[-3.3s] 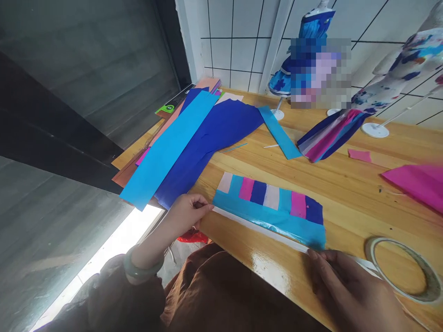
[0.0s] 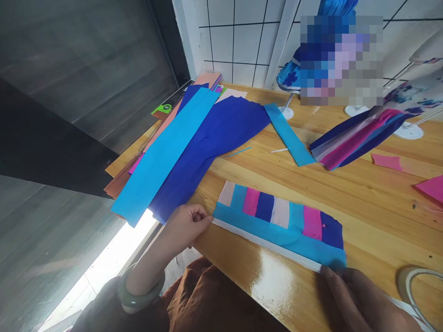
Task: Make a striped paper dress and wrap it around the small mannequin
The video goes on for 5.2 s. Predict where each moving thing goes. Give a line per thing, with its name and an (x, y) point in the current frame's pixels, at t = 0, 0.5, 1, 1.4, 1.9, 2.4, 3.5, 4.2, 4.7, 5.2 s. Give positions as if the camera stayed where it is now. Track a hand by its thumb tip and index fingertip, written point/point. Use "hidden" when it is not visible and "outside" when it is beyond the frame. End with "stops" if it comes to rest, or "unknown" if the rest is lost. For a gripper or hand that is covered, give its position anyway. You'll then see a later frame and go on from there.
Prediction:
long white paper strip: (266, 244) (265, 243) (265, 244) (272, 247) (275, 247) (288, 250) (256, 234) (330, 269) (333, 271) (342, 274)
left hand: (214, 217)/(205, 226) (213, 217)/(203, 225) (209, 215)/(212, 206) (260, 239)/(259, 237) (266, 237)/(256, 237) (277, 241)/(258, 230) (307, 257)/(294, 249) (309, 259)/(291, 245) (314, 260)/(292, 245) (322, 268)/(290, 246)

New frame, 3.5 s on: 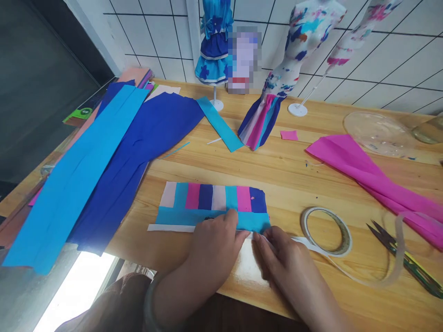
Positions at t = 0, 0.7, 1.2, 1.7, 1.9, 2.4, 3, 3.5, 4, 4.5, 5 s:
long white paper strip: (194, 229) (253, 236) (254, 237) (257, 238) (257, 237) (258, 238) (258, 237) (261, 236) (269, 238) (211, 233) (211, 233)
left hand: (244, 231)/(235, 228) (246, 232)/(234, 225) (249, 232)/(235, 225) (255, 236)/(234, 226) (255, 235)/(235, 226) (253, 236)/(234, 226) (253, 235)/(234, 227) (255, 233)/(234, 223) (265, 238)/(239, 223) (207, 259)/(213, 247) (190, 256)/(197, 242)
right hand: (255, 234)/(262, 253) (301, 269)/(291, 253) (325, 270)/(310, 261) (317, 282)/(307, 267) (292, 261)/(285, 246) (283, 238)/(286, 252) (280, 236)/(287, 249) (277, 235)/(288, 248) (292, 253)/(276, 233) (254, 270)/(234, 247) (214, 268)/(205, 245)

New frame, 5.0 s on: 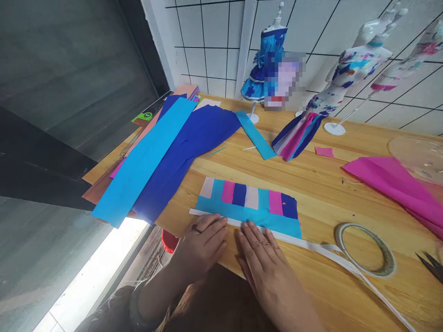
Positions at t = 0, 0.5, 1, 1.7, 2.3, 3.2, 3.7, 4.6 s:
left hand: (224, 240)/(230, 230) (219, 239)/(229, 228) (218, 239)/(229, 228) (219, 239)/(229, 229) (216, 238)/(229, 227) (217, 239)/(228, 228) (201, 199)/(197, 195) (191, 210)/(190, 211)
right hand: (244, 256)/(236, 234) (250, 255)/(251, 232) (249, 252)/(253, 230) (251, 252)/(255, 228) (248, 254)/(251, 229) (254, 260)/(254, 235) (257, 259)/(260, 235) (241, 260)/(237, 238)

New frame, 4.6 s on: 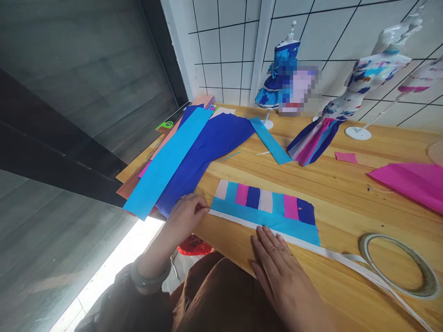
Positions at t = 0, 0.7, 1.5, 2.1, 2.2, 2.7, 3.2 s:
left hand: (207, 209)/(206, 210) (206, 208)/(206, 212) (208, 207)/(205, 215) (209, 207)/(205, 212) (210, 207)/(206, 210) (212, 202)/(205, 205) (217, 207)/(204, 200)
right hand: (254, 261)/(250, 239) (254, 259)/(250, 238) (255, 259)/(250, 239) (256, 261)/(250, 239) (257, 262)/(251, 240) (256, 261)/(251, 240) (264, 264)/(252, 244)

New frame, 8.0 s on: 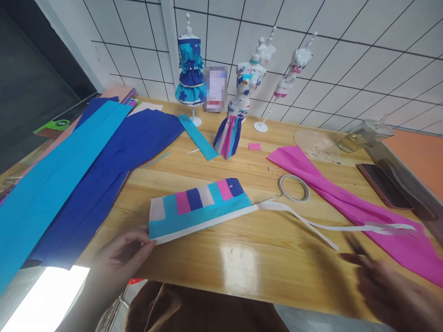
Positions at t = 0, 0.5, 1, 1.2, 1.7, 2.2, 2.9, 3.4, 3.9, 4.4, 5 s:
striped paper panel with turquoise band: (199, 207) (197, 209) (197, 209) (196, 209) (193, 210) (187, 219) (217, 228) (257, 248) (222, 213) (224, 214) (221, 212)
long white paper strip: (206, 224) (202, 226) (202, 225) (202, 225) (199, 228) (193, 238) (223, 244) (280, 263) (247, 219) stops
yellow and black thread snips: (297, 234) (269, 235) (266, 225) (265, 225) (266, 227) (258, 243) (274, 219) (310, 203) (273, 179) (265, 183) (263, 183)
left hand: (155, 242)/(147, 243) (148, 236)/(140, 243) (151, 237)/(141, 244) (150, 236)/(141, 245) (145, 238)/(138, 245) (134, 251)/(128, 257) (158, 286)/(159, 274) (234, 228)/(250, 207) (227, 188)/(232, 177) (232, 204)/(235, 188) (228, 202)/(230, 190)

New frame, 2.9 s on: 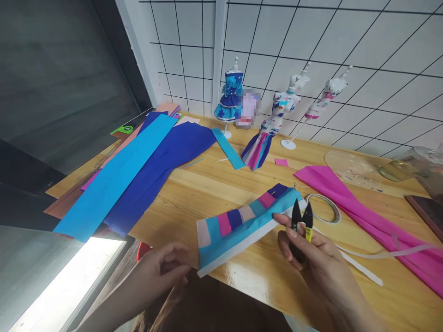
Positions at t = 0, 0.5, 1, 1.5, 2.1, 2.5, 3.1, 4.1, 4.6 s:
striped paper panel with turquoise band: (246, 225) (284, 243) (249, 215) (250, 217) (248, 214) stops
long white paper strip: (251, 240) (306, 259) (273, 223) stops
yellow and black thread snips: (302, 225) (340, 211) (301, 190) (293, 194) stops
left hand: (193, 261)/(191, 255) (265, 221)/(278, 212) (257, 192)/(260, 185) (259, 207)/(261, 195) (255, 205)/(257, 197) stops
right hand: (286, 228)/(274, 224) (304, 222)/(299, 216) (282, 194)/(277, 189) (270, 198)/(272, 193) (271, 199)/(270, 194) (271, 199)/(270, 194) (273, 197)/(273, 188) stops

